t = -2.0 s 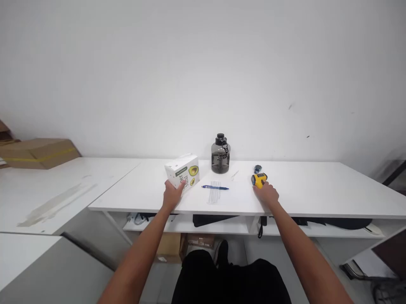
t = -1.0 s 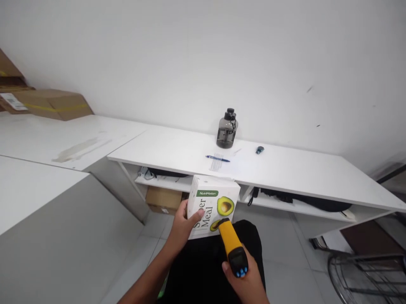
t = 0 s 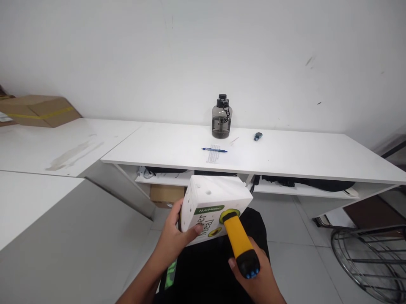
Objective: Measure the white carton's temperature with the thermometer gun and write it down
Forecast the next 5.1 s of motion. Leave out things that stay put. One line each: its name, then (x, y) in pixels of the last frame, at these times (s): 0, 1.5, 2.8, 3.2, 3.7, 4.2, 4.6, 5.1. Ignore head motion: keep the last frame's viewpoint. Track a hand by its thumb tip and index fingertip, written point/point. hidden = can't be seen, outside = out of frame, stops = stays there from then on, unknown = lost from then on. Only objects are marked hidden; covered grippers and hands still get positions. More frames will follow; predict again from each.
white carton with avocado print: (214, 209) (170, 155) (177, 137) (181, 136) stops
yellow thermometer gun: (242, 245) (242, 211) (251, 157) (261, 147) stops
blue pen: (214, 149) (214, 149) (214, 149) (214, 149) (214, 149) (214, 149) (209, 150) (230, 149)
left hand: (202, 223)/(192, 200) (165, 167)/(160, 164) (178, 144)/(168, 145) (180, 144)/(170, 144) (180, 144)/(170, 144) (182, 144)/(170, 143) (184, 147)/(171, 144) (184, 149)/(171, 146)
right hand: (228, 254)/(232, 242) (238, 223)/(246, 203) (249, 164)/(257, 156) (259, 153)/(265, 150) (258, 153)/(263, 151) (257, 151)/(263, 149) (216, 150)/(217, 150) (221, 142)/(219, 150)

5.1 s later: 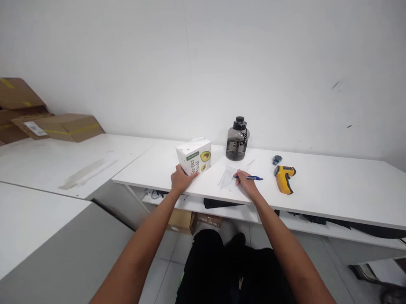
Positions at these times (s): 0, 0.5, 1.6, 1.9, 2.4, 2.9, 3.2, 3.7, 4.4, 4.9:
left hand: (197, 173)/(184, 169) (197, 172)/(177, 161) (194, 172)/(182, 172) (194, 172)/(182, 172) (194, 172)/(180, 167) stops

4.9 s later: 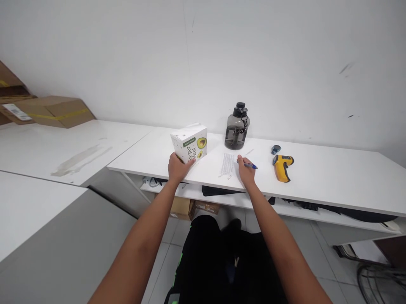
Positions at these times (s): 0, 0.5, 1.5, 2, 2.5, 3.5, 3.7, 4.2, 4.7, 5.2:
white carton with avocado print: (190, 144) (190, 144) (191, 146) (188, 147) (207, 205) (209, 235) (209, 234) (210, 234) (182, 164) (183, 146)
yellow thermometer gun: (282, 166) (282, 166) (285, 165) (308, 178) (251, 303) outside outside (243, 296) (280, 259) (271, 240)
blue pen: (248, 165) (231, 165) (228, 163) stops
left hand: (194, 159)/(180, 154) (194, 159)/(179, 154) (192, 158)/(180, 155) (189, 158)/(176, 155) (189, 221)/(189, 206) (190, 266)/(179, 231) (191, 264)/(179, 231) (193, 263)/(182, 233) (186, 184)/(168, 175) (190, 157)/(175, 157)
right hand: (240, 155)/(237, 163) (237, 164)/(235, 159) (278, 167)/(288, 169) (302, 178)/(295, 177) (241, 303)/(240, 258) outside/(233, 280) outside/(234, 276) outside/(233, 280) (263, 264)/(261, 248) (258, 245)/(256, 235)

